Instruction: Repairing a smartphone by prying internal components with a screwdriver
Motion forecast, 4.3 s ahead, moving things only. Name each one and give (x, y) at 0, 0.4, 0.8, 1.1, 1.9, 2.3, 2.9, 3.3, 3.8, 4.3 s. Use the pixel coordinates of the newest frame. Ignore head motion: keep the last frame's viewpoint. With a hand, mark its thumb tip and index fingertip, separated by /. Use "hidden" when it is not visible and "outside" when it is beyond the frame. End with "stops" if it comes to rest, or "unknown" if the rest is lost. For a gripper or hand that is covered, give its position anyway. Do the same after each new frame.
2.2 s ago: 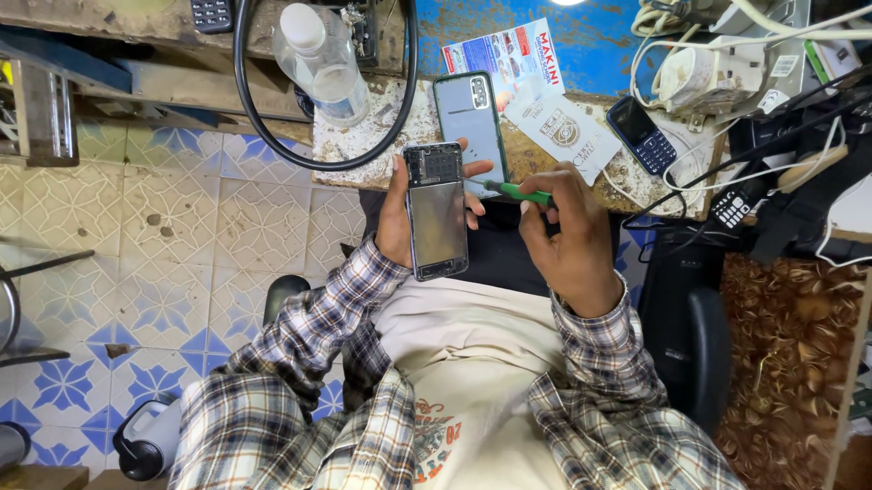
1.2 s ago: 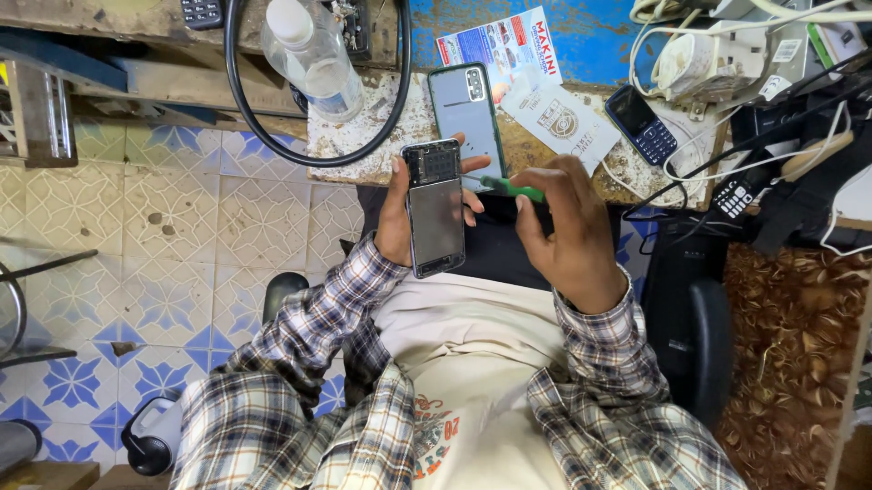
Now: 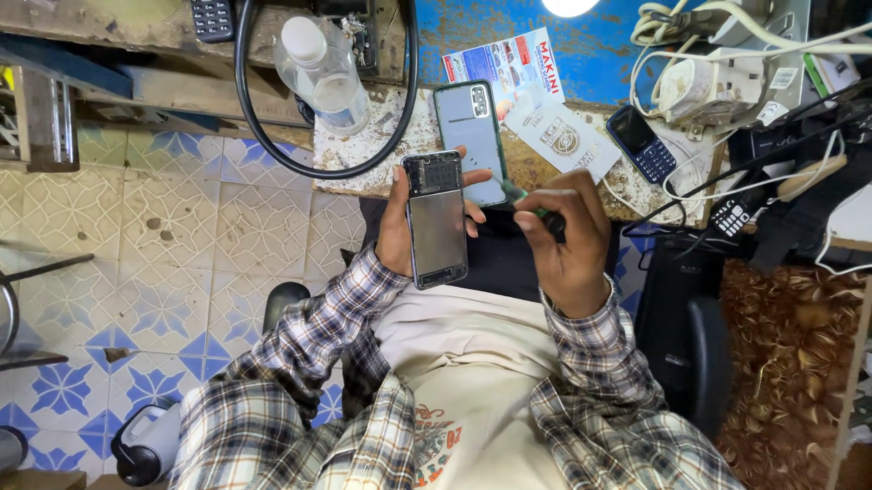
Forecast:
green-handled screwdriver: (525, 201) (483, 193) (469, 187) (470, 188) (468, 186) (470, 189) stops
left hand: (395, 167)/(468, 150) (398, 173)/(472, 161) (407, 172)/(478, 178) (402, 175)/(469, 183) (411, 173)/(471, 177) (409, 173)/(473, 179) (408, 178)/(472, 184) (414, 176)/(475, 182) (410, 171)/(480, 196) (415, 170)/(478, 197)
right hand: (525, 213)/(523, 206) (473, 186)/(470, 179) (465, 190)/(466, 178) (466, 189)/(468, 178) (464, 191)/(468, 174) (467, 186)/(466, 177) (460, 193)/(463, 180) (463, 190)/(464, 181) stops

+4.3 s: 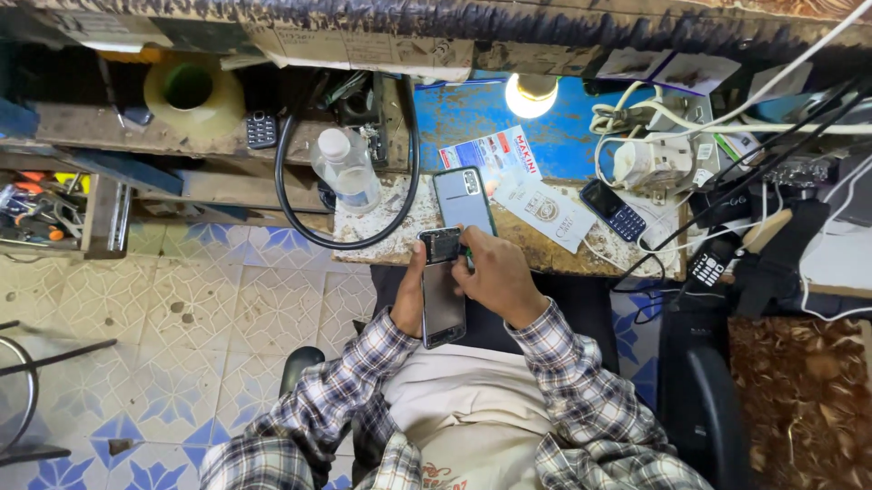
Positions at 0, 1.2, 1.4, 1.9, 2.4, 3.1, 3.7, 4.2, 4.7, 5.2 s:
opened smartphone with exposed internals: (441, 286) (436, 276) (436, 276) (444, 284) (443, 286) (429, 273) (428, 272) (442, 252) (463, 219) (440, 222)
green-handled screwdriver: (467, 256) (478, 240) (474, 248) (475, 259) (471, 261) (499, 231) (497, 233) (505, 311) (539, 290) (499, 293)
left hand: (417, 239)/(472, 259) (402, 234)/(458, 223) (404, 233)/(460, 223) (421, 244)/(459, 230) (423, 244)/(459, 234) (392, 232)/(451, 219) (392, 231)/(449, 216) (396, 214)/(479, 211) (427, 204)/(492, 192) (404, 206)/(469, 203)
right hand: (463, 252)/(463, 247) (473, 238)/(466, 230) (465, 245)/(457, 232) (465, 253)/(464, 248) (465, 259)/(463, 250) (492, 232)/(483, 222) (480, 231)/(489, 230) (472, 310)/(492, 305) (521, 284)/(524, 285) (508, 301)/(514, 292)

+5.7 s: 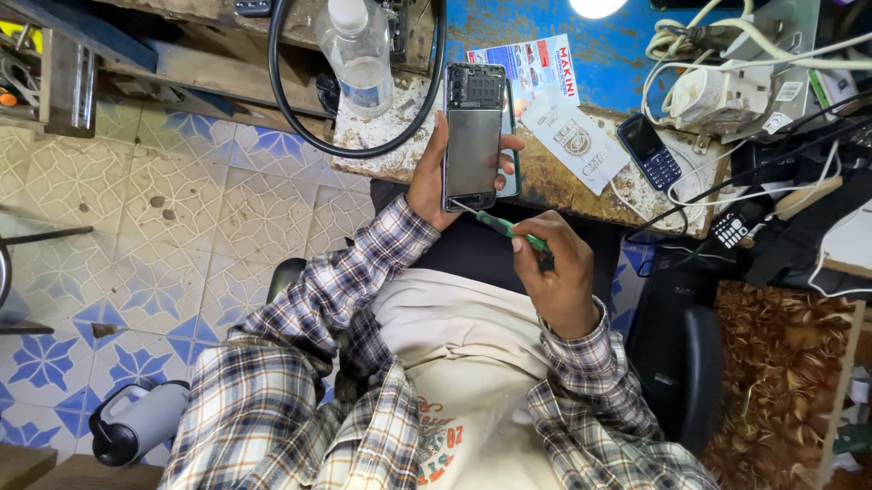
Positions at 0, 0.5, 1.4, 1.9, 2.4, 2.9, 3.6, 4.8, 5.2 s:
opened smartphone with exposed internals: (473, 137) (472, 135) (454, 128) (456, 132) (457, 131) (459, 133) (457, 129) (454, 121) (456, 122)
green-handled screwdriver: (515, 231) (505, 228) (494, 218) (500, 215) (495, 209) (506, 216) (519, 210) (521, 201) (518, 202)
left hand: (436, 114)/(509, 125) (439, 114)/(508, 129) (427, 107)/(495, 130) (428, 109)/(499, 133) (416, 104)/(497, 125) (416, 107)/(495, 118) (412, 106)/(494, 115) (425, 106)/(495, 130) (427, 106)/(498, 131)
right hand: (523, 234)/(513, 227) (518, 238)/(502, 226) (517, 217)/(501, 208) (492, 224)/(497, 198) (491, 215)/(485, 200) (512, 223)/(505, 215) (537, 211)/(527, 206) (513, 210)/(531, 183) (537, 201)/(527, 200)

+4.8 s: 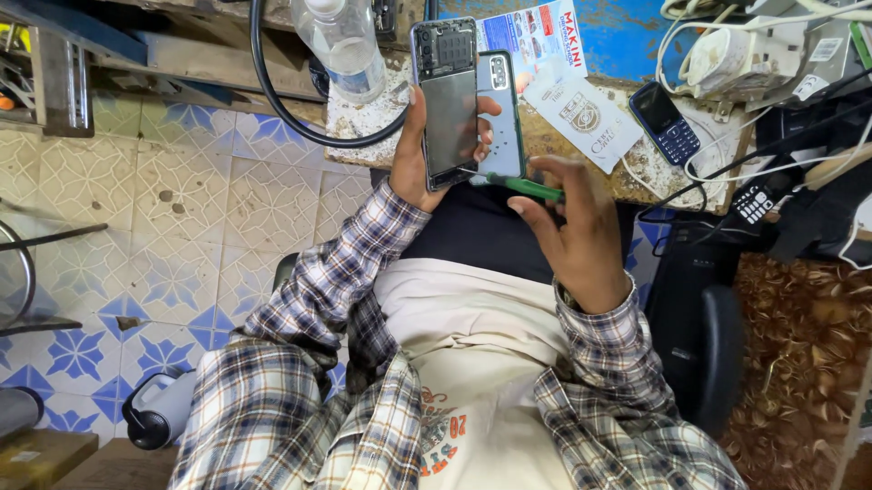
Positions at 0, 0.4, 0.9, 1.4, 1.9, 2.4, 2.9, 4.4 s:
opened smartphone with exposed internals: (447, 103) (449, 104) (450, 105) (452, 106) (449, 102) (446, 103) (461, 107) (470, 104)
green-handled screwdriver: (525, 188) (520, 190) (524, 185) (525, 183) (522, 182) (539, 183) (491, 176) (489, 177)
left hand: (414, 89)/(494, 110) (416, 89)/(497, 112) (419, 89)/(487, 99) (415, 88)/(488, 97) (418, 85)/(482, 66) (414, 86)/(478, 69) (424, 101)/(501, 112) (465, 122)/(491, 107)
right hand: (516, 198)/(534, 168) (541, 188)/(530, 186) (523, 195)/(527, 180) (524, 194)/(524, 171) (530, 188)/(531, 175) (549, 188)/(549, 188) (468, 169)/(479, 163) (475, 169)/(479, 182)

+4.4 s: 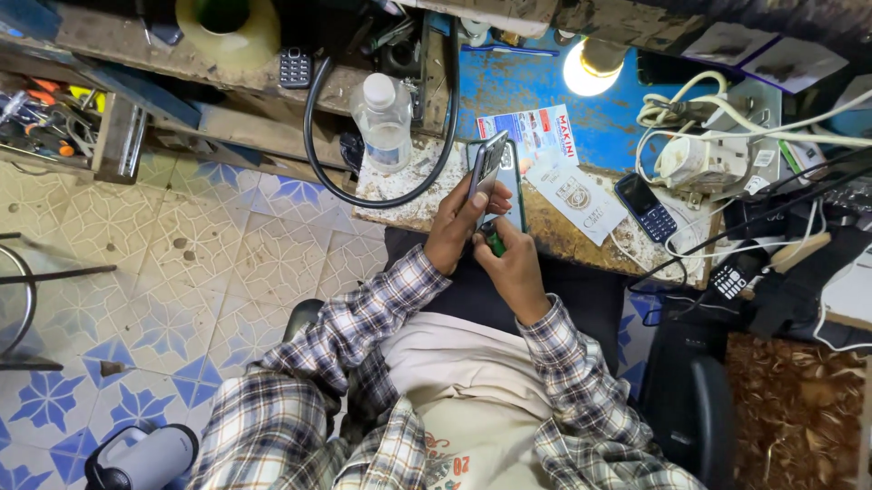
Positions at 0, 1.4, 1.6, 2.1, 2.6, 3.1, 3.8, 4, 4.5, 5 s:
opened smartphone with exposed internals: (484, 180) (463, 184) (462, 184) (461, 183) (465, 185) stops
green-handled screwdriver: (495, 241) (554, 252) (551, 249) (544, 247) (540, 255) stops
left hand: (479, 193)/(500, 184) (428, 167)/(492, 167) (428, 167)/(493, 152) (432, 167)/(492, 171) (440, 171)/(497, 187) (447, 178)/(486, 158) (450, 177)/(493, 173) (450, 176)/(492, 166) (447, 171)/(488, 158) (447, 174)/(497, 168)
right hand: (483, 234)/(486, 245) (569, 249)/(590, 253) (565, 246)/(583, 251) (540, 242)/(553, 243) (536, 254)/(531, 244) (556, 244)/(545, 252) (552, 249)/(545, 243) (547, 250)/(540, 247) (540, 251)/(542, 243) (543, 258)/(538, 251)

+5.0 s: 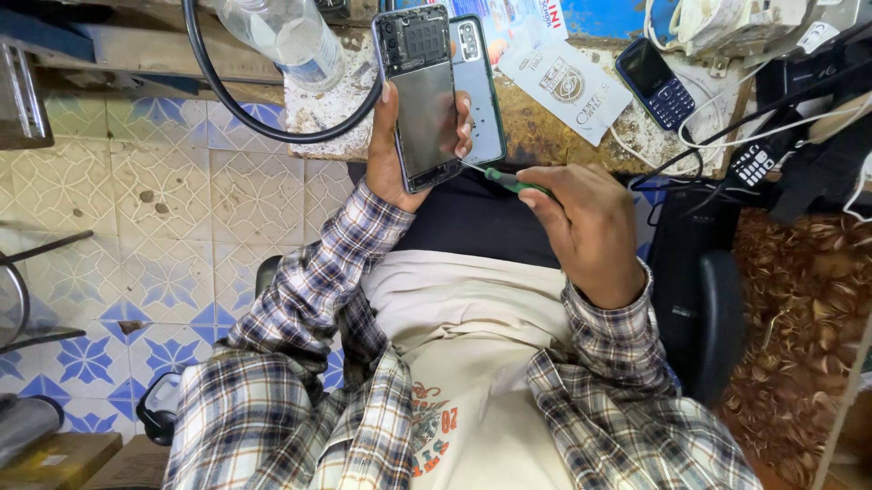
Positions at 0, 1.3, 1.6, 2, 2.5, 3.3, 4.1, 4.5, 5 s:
opened smartphone with exposed internals: (421, 98) (454, 125) (445, 124) (442, 114) (439, 113) (425, 104) (435, 108) stops
green-handled screwdriver: (519, 186) (545, 144) (551, 155) (494, 226) (480, 221) (476, 227) (467, 218) (462, 214) (473, 213)
left hand: (389, 88)/(457, 65) (458, 113)/(500, 108) (446, 106)/(496, 106) (407, 104)/(496, 85) (400, 105)/(495, 80) (402, 104)/(466, 64) (411, 103)/(479, 72) (414, 100)/(477, 71) (423, 102)/(483, 76)
right hand: (525, 193)/(519, 179) (551, 147)/(545, 139) (561, 155)/(555, 152) (504, 227)/(503, 222) (493, 226)/(492, 221) (462, 248)/(475, 201) (479, 231)/(476, 226) (477, 226)/(465, 210) (486, 218)/(482, 206)

